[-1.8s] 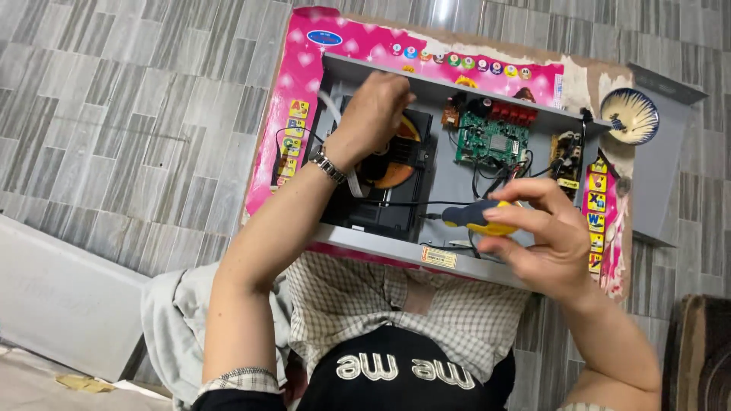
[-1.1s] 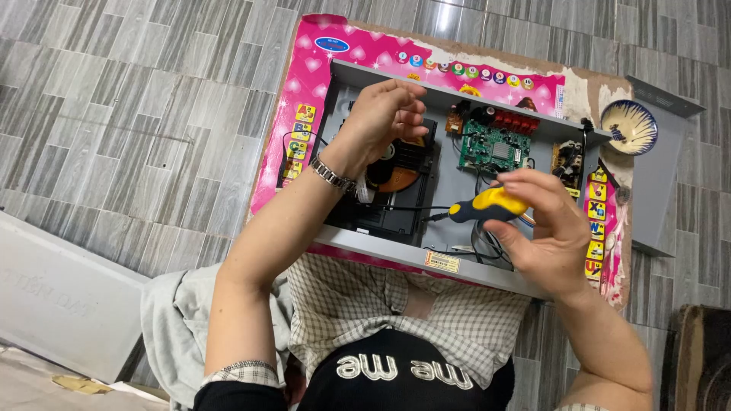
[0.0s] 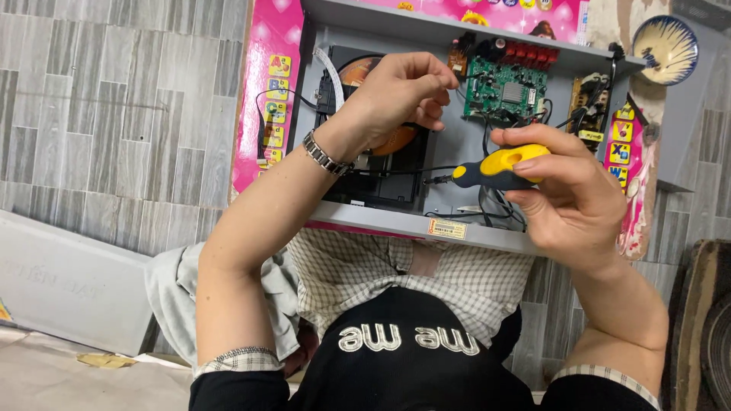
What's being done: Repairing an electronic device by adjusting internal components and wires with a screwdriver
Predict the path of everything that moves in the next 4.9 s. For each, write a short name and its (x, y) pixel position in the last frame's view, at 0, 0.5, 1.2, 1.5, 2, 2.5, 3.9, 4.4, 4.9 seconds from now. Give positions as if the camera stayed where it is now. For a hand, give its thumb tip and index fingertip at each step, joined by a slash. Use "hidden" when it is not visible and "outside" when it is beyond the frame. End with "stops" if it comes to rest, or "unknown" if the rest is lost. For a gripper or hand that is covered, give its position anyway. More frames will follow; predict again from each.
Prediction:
yellow and dark blue screwdriver: (491, 171) (559, 171) (513, 159) (505, 162) (500, 158) (498, 156) (495, 171) (486, 174) (484, 178)
left hand: (446, 79)/(451, 89) (456, 103)/(455, 111) (452, 187)/(468, 171) (456, 185)/(464, 175) (452, 183)/(460, 174) (451, 181)/(459, 174) (464, 190)/(486, 173) (460, 202)/(480, 176) (459, 205)/(468, 180)
right hand: (500, 194)/(524, 173) (608, 177)/(624, 149) (517, 168)/(554, 133) (508, 170)/(541, 136) (502, 165)/(532, 132) (501, 164)/(532, 131) (487, 201)/(496, 172) (488, 208)/(493, 177) (484, 202)/(495, 190)

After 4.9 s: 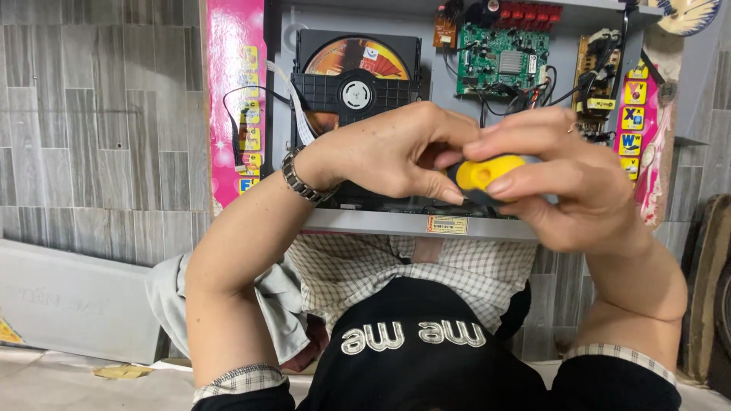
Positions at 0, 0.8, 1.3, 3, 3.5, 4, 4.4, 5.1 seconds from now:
yellow and dark blue screwdriver: (484, 177) (484, 178) (481, 154) hidden hidden (521, 21) (482, 95) (442, 133)
left hand: (456, 208)/(466, 179) (450, 208)/(442, 188) (450, 203)/(446, 171) (471, 157)/(462, 137) (479, 147)/(465, 125) (453, 147)/(445, 128) (440, 166)/(419, 130) (413, 193)/(416, 140)
right hand: (485, 203)/(497, 192) (493, 199)/(502, 182) (501, 171)/(508, 146) unknown

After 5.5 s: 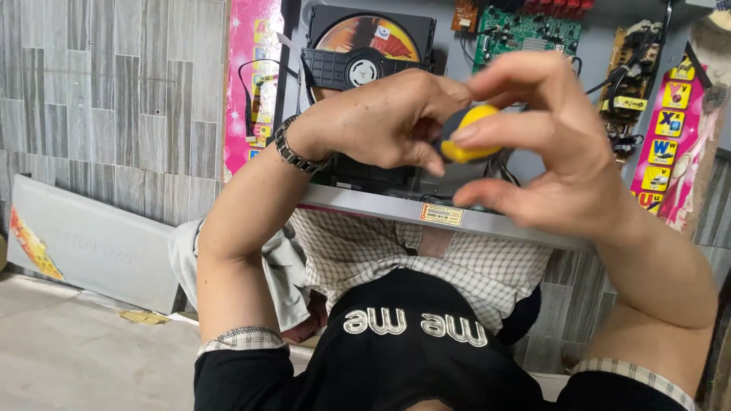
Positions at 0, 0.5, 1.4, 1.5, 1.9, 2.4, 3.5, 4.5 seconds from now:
yellow and dark blue screwdriver: (469, 135) (478, 136) (548, 145) (596, 142) (670, 107) (728, 131) (600, 261) (599, 257)
left hand: (438, 182)/(451, 143) (430, 186)/(439, 127) (415, 166)/(432, 143) (414, 180)/(441, 143) (440, 165)/(429, 153) outside/(397, 30) (436, 25)/(394, 35) (437, 22)/(394, 28)
right hand: (452, 185)/(468, 138) (461, 170)/(492, 114) (542, 180)/(632, 117) (603, 179)/(721, 104) outside outside (483, 238)/(489, 221) (485, 237)/(486, 223)

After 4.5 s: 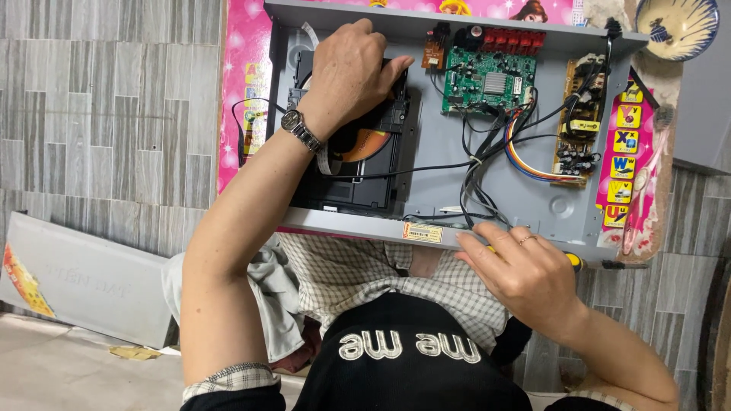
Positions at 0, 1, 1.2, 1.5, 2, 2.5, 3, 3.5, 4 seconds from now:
yellow and dark blue screwdriver: (570, 259) (547, 299) (536, 305) (540, 299) (727, 318) (515, 315) (517, 286) (554, 298) (575, 285)
left hand: (409, 57)/(371, 63) (408, 276)/(416, 278) (427, 291)/(423, 314) (421, 270)/(428, 278) (396, 259)/(402, 260) (445, 272)/(451, 272) (460, 276)/(464, 275) (470, 202)/(470, 192) (472, 174)/(481, 162)
right hand: (466, 248)/(465, 233) (510, 268)/(514, 251) (503, 281)/(503, 264) (504, 278)/(507, 257) (686, 271)/(711, 261) (471, 293)/(477, 277) (475, 287)/(472, 279) (508, 274)/(515, 257) (530, 264)/(538, 244)

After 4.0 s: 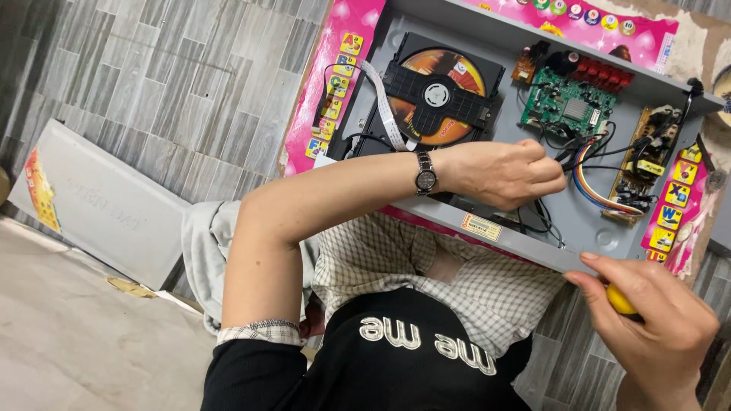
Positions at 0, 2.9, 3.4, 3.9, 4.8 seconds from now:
yellow and dark blue screwdriver: (621, 300) hidden hidden (696, 198) (698, 228)
left hand: (534, 185)/(547, 175) (544, 201)/(547, 201) (543, 204)/(548, 201) (542, 208)/(552, 205) (541, 139)/(538, 141)

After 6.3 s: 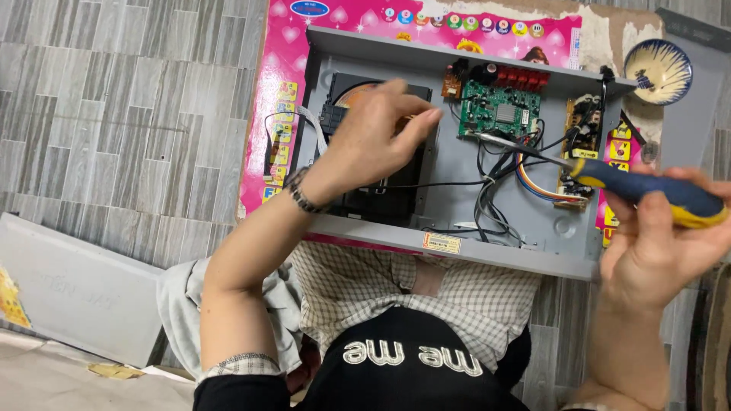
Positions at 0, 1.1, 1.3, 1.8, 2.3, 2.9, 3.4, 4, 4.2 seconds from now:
yellow and dark blue screwdriver: (614, 180) (532, 135) (529, 135) (520, 133) (487, 138) (483, 125) (494, 115) (488, 113) (490, 123)
left hand: (434, 117)/(430, 122) (402, 93)/(392, 85) (401, 96)/(392, 87) (399, 94)/(390, 87) (395, 97)/(390, 88) (445, 151)/(458, 108) (478, 143)/(477, 107) (494, 141)/(497, 97) (471, 144)/(482, 114)
right hand: (649, 194)/(717, 184) (537, 149)/(585, 117) (533, 146)/(578, 116) (521, 146)/(563, 113) (492, 163)/(492, 146) (454, 144)/(477, 84) (464, 147)/(475, 79) (470, 128)/(485, 76) (498, 143)/(474, 100)

